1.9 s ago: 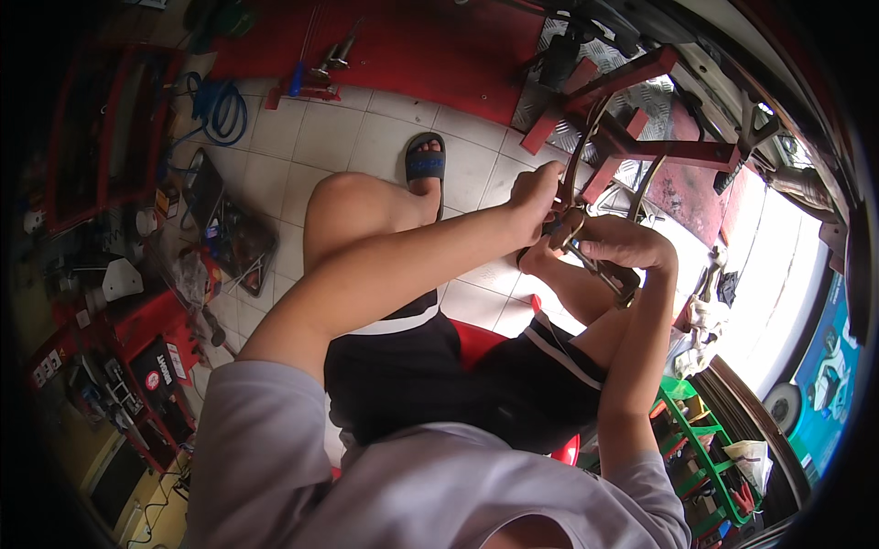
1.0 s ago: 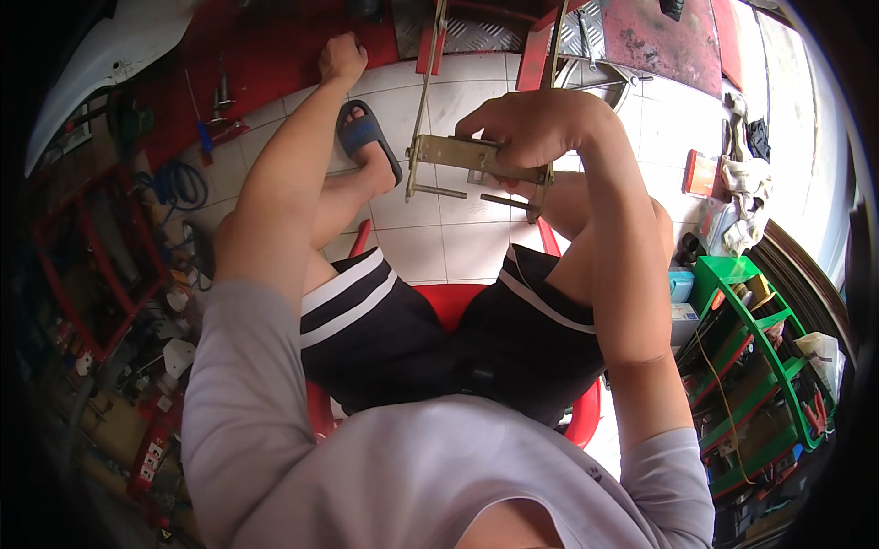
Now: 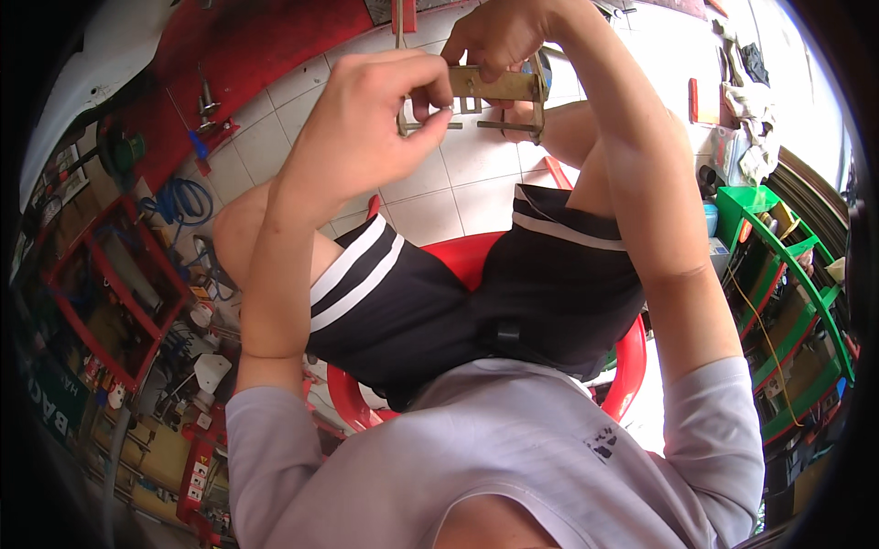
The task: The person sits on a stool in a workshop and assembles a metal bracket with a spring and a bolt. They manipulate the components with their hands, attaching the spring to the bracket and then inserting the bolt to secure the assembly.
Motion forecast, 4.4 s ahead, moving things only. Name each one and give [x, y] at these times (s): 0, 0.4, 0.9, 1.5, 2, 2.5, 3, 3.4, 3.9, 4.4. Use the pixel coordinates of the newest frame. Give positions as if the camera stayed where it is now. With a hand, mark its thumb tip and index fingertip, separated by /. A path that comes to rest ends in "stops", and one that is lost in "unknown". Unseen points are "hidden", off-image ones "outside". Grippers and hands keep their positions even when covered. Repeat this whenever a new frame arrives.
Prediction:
left hand: [440, 107]/[445, 91] [467, 125]/[474, 111] [478, 127]/[479, 113] [463, 104]/[472, 95] [479, 102]/[483, 88] stops
right hand: [497, 83]/[457, 75] [498, 82]/[456, 73] [501, 80]/[456, 67] [493, 26]/[484, 16] [524, 85]/[519, 63] [532, 77]/[529, 56] stops

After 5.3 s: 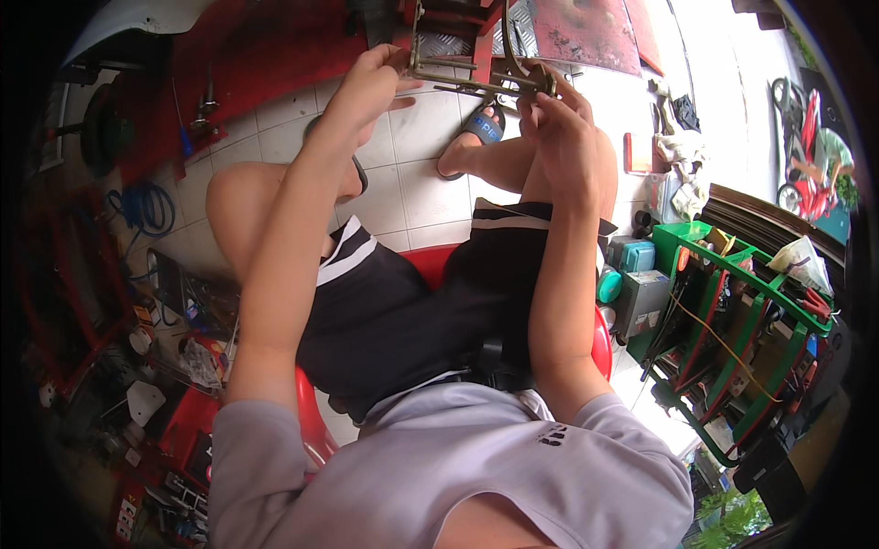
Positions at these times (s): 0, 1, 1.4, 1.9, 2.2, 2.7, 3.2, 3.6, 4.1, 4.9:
brass-coloured metal bracket with curved arms: [470, 82] [482, 65] [476, 67] [475, 83] [468, 75] [465, 81] [463, 89] [462, 90] [437, 93] [438, 91]
left hand: [399, 66]/[416, 57] [408, 40]/[423, 43] [404, 44]/[415, 45] [405, 49]/[412, 50] [403, 51]/[409, 57] [403, 57]/[406, 64] [413, 53]/[418, 59] [414, 57]/[417, 63] stops
right hand: [539, 94]/[526, 65] [561, 35]/[535, 42] [551, 42]/[507, 60] [570, 49]/[515, 72] [548, 54]/[509, 69] [536, 60]/[508, 69] [523, 65]/[506, 69] [518, 69]/[505, 70] [438, 69]/[430, 51] [430, 79]/[433, 67]

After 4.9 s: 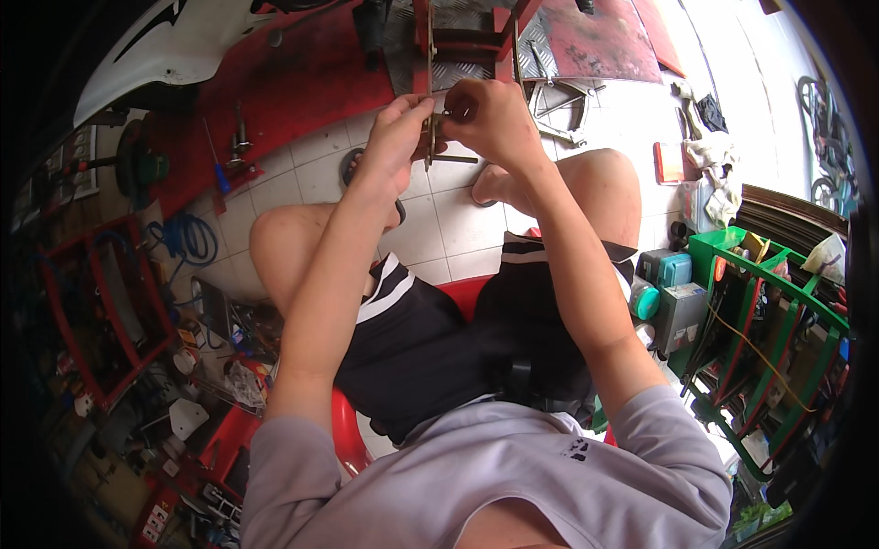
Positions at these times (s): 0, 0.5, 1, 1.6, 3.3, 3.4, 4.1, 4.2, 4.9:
small metal nut: hidden hidden hidden hidden hidden hidden [466, 123] [462, 122] [468, 97]
right hand: [450, 119]/[452, 105] [450, 126]/[449, 110] [459, 123]/[455, 109] [452, 125]/[451, 111] [459, 121]/[455, 111] [460, 121]/[454, 110] [478, 127]/[473, 114] [474, 127]/[468, 112] [475, 101]/[474, 88]

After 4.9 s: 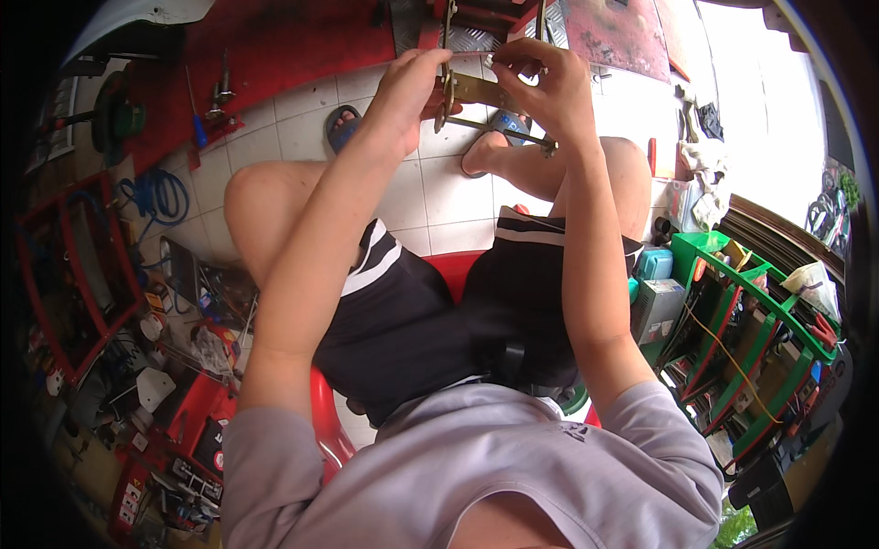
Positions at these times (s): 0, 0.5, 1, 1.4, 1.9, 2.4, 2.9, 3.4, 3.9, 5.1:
brass-coloured metal bracket with curved arms: [490, 93] [497, 94] [488, 88] [465, 85] [438, 84] [423, 133] [428, 138] [474, 111] [478, 96] [462, 102]
small metal nut: [489, 62] hidden hidden hidden hidden hidden hidden hidden hidden [451, 89]
left hand: [447, 52]/[450, 60] [451, 47]/[460, 65] [437, 50]/[440, 54] [409, 60]/[416, 50] [389, 61]/[396, 47] [396, 93]/[380, 73] [405, 91]/[376, 74] [433, 90]/[425, 67] [440, 52]/[447, 62] [443, 54]/[448, 68]
right hand: [497, 67]/[498, 54] [581, 167]/[564, 167] [649, 178]/[624, 164] [651, 138]/[640, 132] [564, 107]/[556, 109] [495, 64]/[493, 60] [494, 50]/[495, 46] [536, 110]/[540, 107] [492, 80]/[492, 63] [453, 98]/[459, 84]

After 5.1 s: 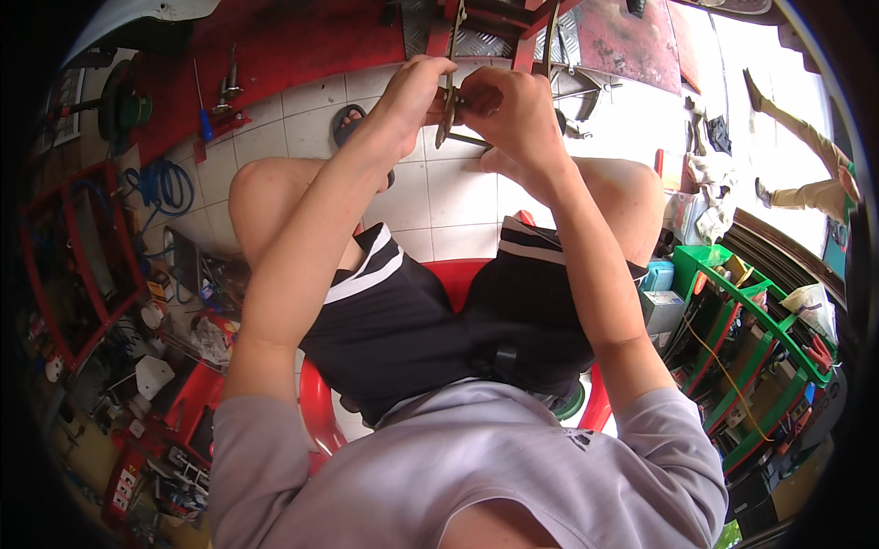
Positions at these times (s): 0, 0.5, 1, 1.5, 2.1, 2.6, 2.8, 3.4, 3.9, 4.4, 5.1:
brass-coloured metal bracket with curved arms: [470, 111] [470, 110] [471, 111] [470, 111] [469, 111] [469, 112] [467, 111] [470, 111] [474, 112] [494, 110] [498, 115]
right hand: [461, 108]/[467, 95] [467, 105]/[469, 97] [470, 104]/[467, 96] [470, 101]/[467, 94] [469, 102]/[467, 95] [467, 106]/[469, 96] [466, 110]/[469, 97] [469, 108]/[471, 97] [477, 111]/[473, 102] [520, 88]/[517, 81] [589, 50]/[575, 53]

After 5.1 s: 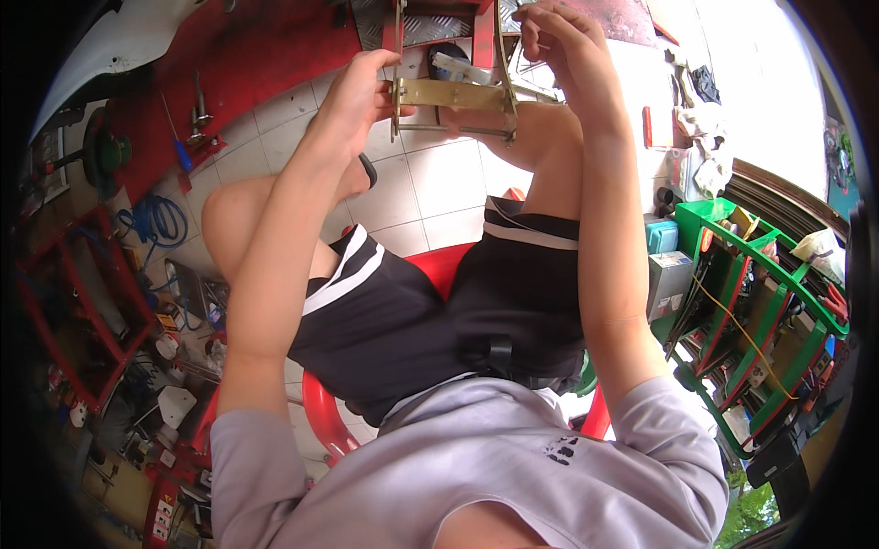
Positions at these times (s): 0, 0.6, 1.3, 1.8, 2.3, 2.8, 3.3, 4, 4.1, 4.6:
brass-coloured metal bracket with curved arms: [453, 95] [444, 92] [382, 43] [419, 55] [456, 82] [436, 88] [427, 89] stops
left hand: [388, 53]/[403, 63] [376, 53]/[394, 60] [409, 45]/[397, 48] [413, 54]/[412, 54] [404, 54]/[407, 51] [387, 46]/[408, 55] [390, 40]/[414, 50] [393, 35]/[418, 45] stops
right hand: [531, 8]/[518, 14] [507, 206]/[509, 211] [413, 84]/[417, 72] [410, 98]/[418, 94] [439, 233]/[431, 225] [430, 75]/[427, 60] [419, 82]/[411, 65] [417, 87]/[413, 70] stops

